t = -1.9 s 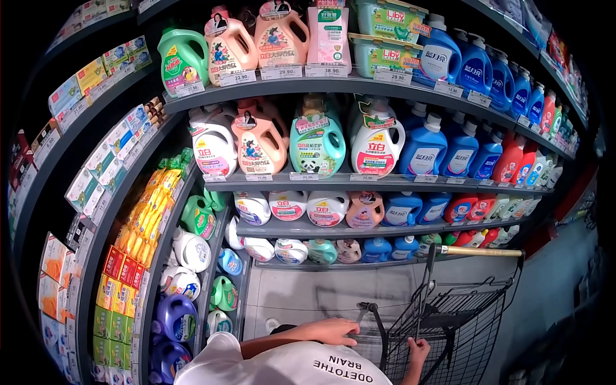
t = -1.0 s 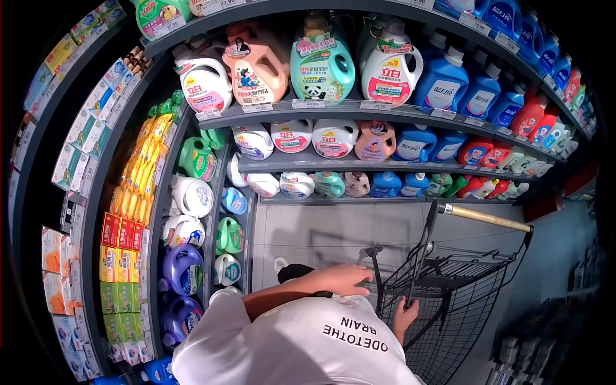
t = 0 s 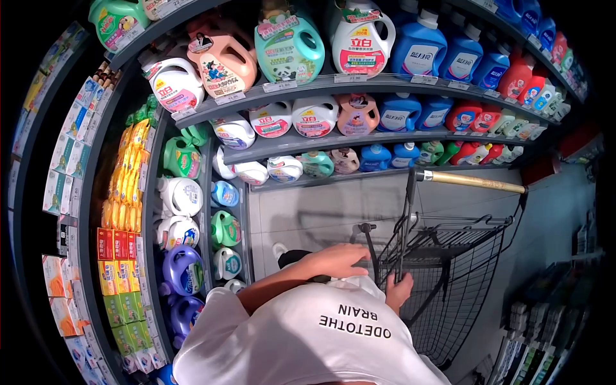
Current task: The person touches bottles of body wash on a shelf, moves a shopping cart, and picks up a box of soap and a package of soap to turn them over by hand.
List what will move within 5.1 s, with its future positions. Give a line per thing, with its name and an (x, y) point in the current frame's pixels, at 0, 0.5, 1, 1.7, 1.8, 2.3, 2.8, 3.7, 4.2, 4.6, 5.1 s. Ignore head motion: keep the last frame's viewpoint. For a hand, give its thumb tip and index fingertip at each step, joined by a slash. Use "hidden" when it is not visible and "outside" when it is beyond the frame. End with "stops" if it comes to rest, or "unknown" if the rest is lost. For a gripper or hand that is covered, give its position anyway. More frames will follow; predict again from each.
black wire shopping cart: (445, 250) (442, 252) (442, 251) (433, 247) (434, 247) (440, 245) (442, 249) (430, 247) (438, 246) (437, 244) (398, 230)
left hand: (365, 274)/(366, 260) (363, 273)/(365, 258) (362, 275)/(362, 261) (363, 275)/(363, 260) (364, 274)/(364, 260) (362, 275)/(363, 259) (355, 276)/(357, 261) (357, 274)/(359, 259) (356, 274)/(357, 260) (348, 263)/(350, 247) (352, 351)/(337, 337)
right hand: (393, 275)/(404, 274) (400, 271)/(409, 271) (402, 270)/(411, 271) (382, 275)/(395, 272) (381, 275)/(395, 272) (396, 270)/(406, 270) (403, 271)/(412, 271) (378, 276)/(394, 271) (399, 273)/(411, 271) (396, 272)/(409, 270) (379, 271)/(398, 267)

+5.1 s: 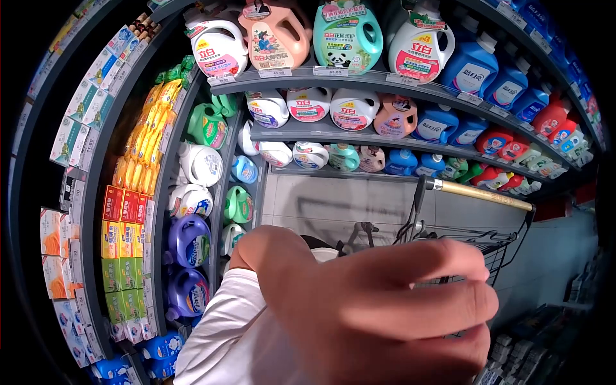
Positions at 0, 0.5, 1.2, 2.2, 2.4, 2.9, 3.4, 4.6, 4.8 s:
black wire shopping cart: (449, 244) (444, 254) (445, 253) (423, 235) (425, 237) (366, 247) stops
yellow soap package: hidden hidden hidden hidden (127, 139) (125, 139) (267, 144) (286, 155) (288, 164)
left hand: (473, 356)/(456, 347) (423, 373)/(398, 367) (312, 255)/(303, 242) (154, 137)/(134, 131) (141, 137)/(129, 132) (141, 139)/(132, 133) (263, 164)/(261, 123) (260, 150)/(271, 151) (272, 153)/(282, 157)
right hand: (398, 278)/(416, 277) (394, 278)/(411, 277) (397, 277)/(410, 276) (389, 253)/(399, 256) (401, 267)/(412, 269) (361, 235)/(372, 229) (274, 171)/(279, 144) (308, 164)/(340, 122) (300, 189)/(296, 139)

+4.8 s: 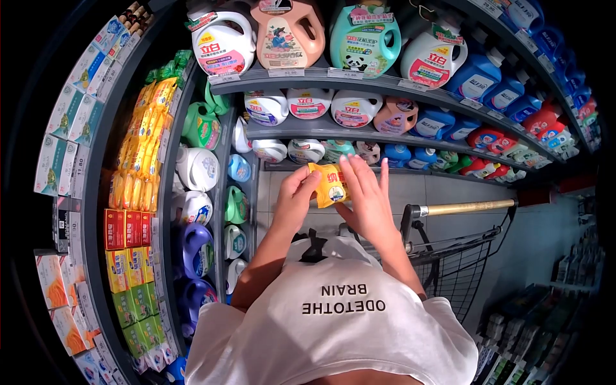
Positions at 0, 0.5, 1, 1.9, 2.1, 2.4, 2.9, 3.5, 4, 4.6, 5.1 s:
yellow soap package: (333, 183) (372, 178) (360, 187) (360, 187) (355, 194) (353, 203) (321, 175) (330, 180) stops
left hand: (315, 171)/(324, 175) (359, 214)/(352, 187) (344, 203)/(333, 180) (339, 196)/(329, 180) (337, 198)/(332, 175) (347, 215)/(347, 185) (329, 190)/(323, 169) (326, 194)/(322, 171) (324, 191)/(321, 170) stops
right hand: (342, 205)/(346, 160) (393, 177)/(365, 157) (404, 178)/(379, 164) (402, 182)/(372, 186) (393, 175)/(368, 189) (388, 165)/(364, 185) (341, 199)/(341, 176) (346, 201)/(350, 177) stops

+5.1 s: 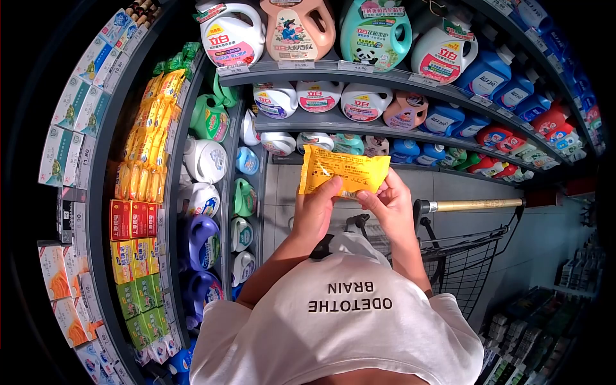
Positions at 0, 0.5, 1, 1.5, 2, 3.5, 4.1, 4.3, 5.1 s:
yellow soap package: (344, 172) (347, 172) (353, 174) (360, 176) (365, 171) (357, 180) (354, 182) (354, 183) (362, 194)
left hand: (335, 179)/(334, 160) (333, 179)/(337, 162) (343, 186)/(344, 169) (347, 189)/(347, 172) (352, 190)/(348, 168) (323, 162)/(336, 168) (319, 163)/(332, 167) (320, 163)/(334, 164) (329, 176)/(337, 186)
right hand: (358, 193)/(363, 167) (365, 190)/(367, 172) (374, 187)/(374, 173) (379, 189)/(379, 173) (394, 177)/(386, 173) (386, 180)/(377, 182) (383, 185)/(373, 181) (382, 187)/(373, 181) (404, 180)/(386, 181)

